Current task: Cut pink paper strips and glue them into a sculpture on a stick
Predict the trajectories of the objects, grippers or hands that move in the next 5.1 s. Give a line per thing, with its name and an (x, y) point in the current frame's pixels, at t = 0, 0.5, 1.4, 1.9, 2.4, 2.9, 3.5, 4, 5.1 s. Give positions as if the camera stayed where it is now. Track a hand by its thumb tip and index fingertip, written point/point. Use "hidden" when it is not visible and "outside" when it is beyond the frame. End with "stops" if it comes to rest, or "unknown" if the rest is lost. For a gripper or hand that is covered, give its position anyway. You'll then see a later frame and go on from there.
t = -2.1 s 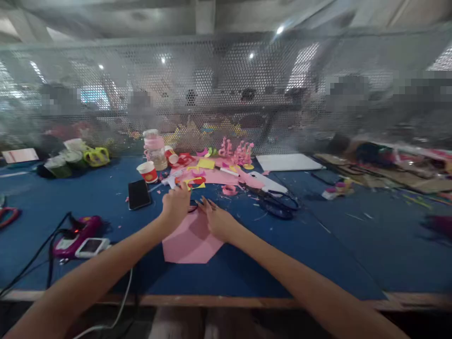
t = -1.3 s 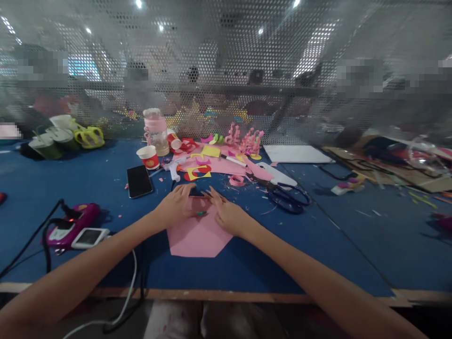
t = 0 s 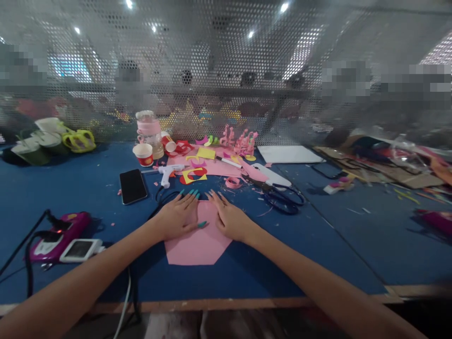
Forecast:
pink paper sheet with a stick along its edge: (198, 237) (201, 231) (211, 226) (207, 202) (204, 201) (203, 190) (221, 209) (211, 178) (211, 124)
large blue-handled scissors: (277, 195) (277, 195) (277, 195) (277, 194) (259, 180) (257, 180) (255, 185) (270, 172) (228, 212)
left hand: (203, 225)/(200, 200) (199, 215)/(194, 187) unknown
right hand: (218, 219)/(207, 194) (226, 194)/(225, 192) (237, 177)/(238, 178) (269, 197)/(278, 182) (255, 185)/(259, 188) (246, 179)/(244, 187) (236, 193)/(248, 190) (260, 174)/(261, 174) (222, 209)/(225, 219)

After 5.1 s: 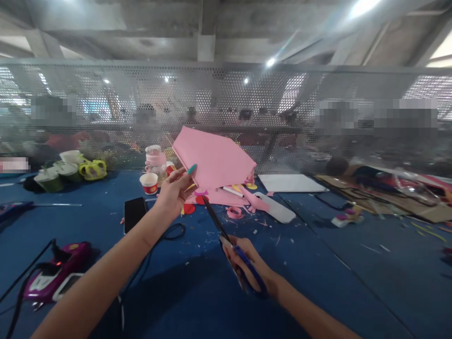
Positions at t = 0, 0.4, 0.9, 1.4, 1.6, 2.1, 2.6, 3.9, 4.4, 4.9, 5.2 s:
pink paper sheet with a stick along its edge: (213, 160) (219, 168) (213, 139) (224, 151) (213, 152) (215, 147) (211, 140) (214, 161) (217, 164) stops
large blue-handled scissors: (232, 247) (234, 243) (241, 232) (218, 211) (215, 213) (214, 204) (235, 204) (226, 237) stops
left hand: (191, 175)/(186, 170) (198, 178)/(193, 173) (174, 166)/(182, 155) (180, 169)/(188, 158) (175, 168)/(183, 157) (177, 168)/(185, 157) (171, 159)/(175, 148) (199, 173)/(192, 171) (203, 177)/(196, 174) stops
right hand: (225, 243)/(229, 255) (231, 238)/(230, 251) (239, 221)/(232, 242) (212, 195)/(220, 221) (215, 193)/(210, 226) (220, 181)/(212, 208) (238, 179)/(229, 205) (218, 237)/(221, 245) (220, 233)/(222, 248) (218, 233)/(225, 245) (221, 234)/(225, 244)

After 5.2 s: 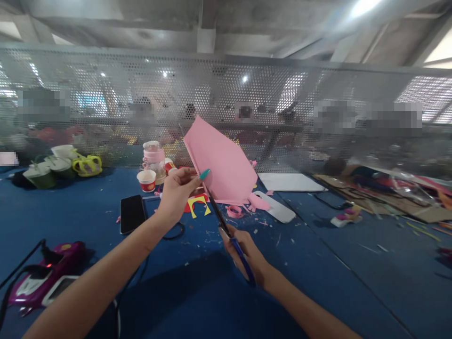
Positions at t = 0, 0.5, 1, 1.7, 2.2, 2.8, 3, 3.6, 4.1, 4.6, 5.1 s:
pink paper sheet with a stick along its edge: (220, 163) (222, 163) (224, 165) (225, 166) (226, 166) (230, 170) (226, 167) (221, 165) (229, 168) (233, 176) (236, 175)
left hand: (206, 176)/(199, 173) (206, 177)/(199, 173) (208, 178)/(200, 175) (209, 181)/(203, 178) (211, 182)/(204, 179) (208, 179)/(205, 180) (203, 175)/(201, 177) (200, 173)/(197, 175) (206, 179)/(203, 180) (212, 185)/(208, 186) (219, 191)/(212, 184)

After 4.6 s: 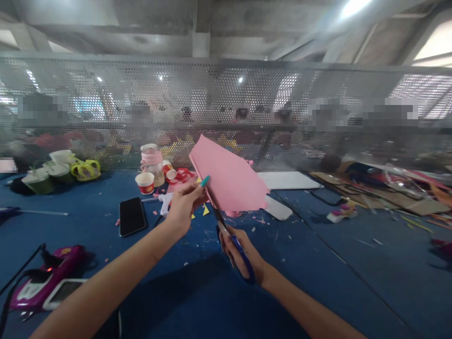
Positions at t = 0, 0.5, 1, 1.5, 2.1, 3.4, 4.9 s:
pink paper sheet with a stick along its edge: (229, 176) (231, 175) (228, 175) (227, 174) (219, 178) (228, 184) (233, 185)
left hand: (208, 185)/(205, 186) (215, 191)/(209, 184) (216, 195)/(207, 173) (215, 194)/(207, 173) (196, 172)/(194, 175) (204, 179)/(201, 186) (206, 180)/(202, 187)

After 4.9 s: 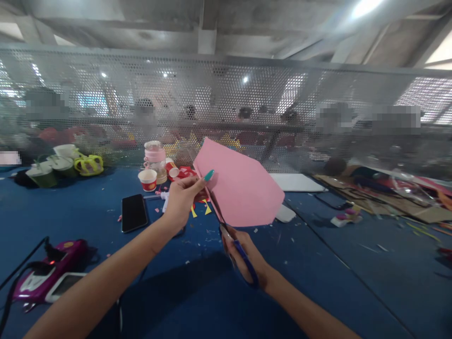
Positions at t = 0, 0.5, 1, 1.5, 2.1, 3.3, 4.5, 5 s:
pink paper sheet with a stick along its edge: (239, 185) (238, 186) (240, 189) (244, 189) (240, 185) (253, 188) (261, 192) (265, 194)
right hand: (224, 235)/(224, 246) (223, 233)/(224, 245) (223, 232)/(223, 245) (224, 232)/(213, 230) (224, 234)/(220, 247) unknown

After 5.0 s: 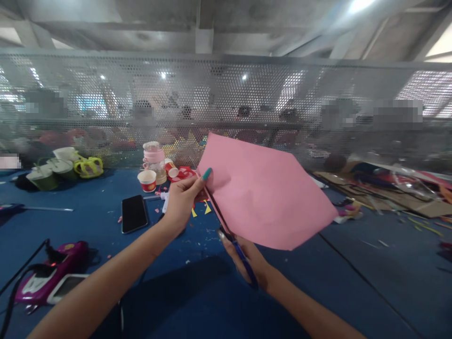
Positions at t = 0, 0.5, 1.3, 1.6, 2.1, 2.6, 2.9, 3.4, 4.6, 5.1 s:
pink paper sheet with a stick along its edge: (263, 192) (263, 195) (255, 190) (258, 194) (262, 197) (244, 188) (214, 178) (220, 192) (228, 196) (236, 197)
large blue-handled scissors: (232, 239) (232, 240) (232, 240) (232, 240) (233, 241) (233, 241) (227, 248) (232, 237) (231, 242) (230, 238)
left hand: (209, 178)/(207, 187) (211, 179)/(209, 189) (208, 177)/(206, 185) (210, 178)/(208, 184) (212, 179)/(210, 187) (206, 174)/(203, 183) (181, 162)/(181, 167) (197, 173)/(194, 182) (202, 178)/(200, 187) (209, 183)/(207, 188)

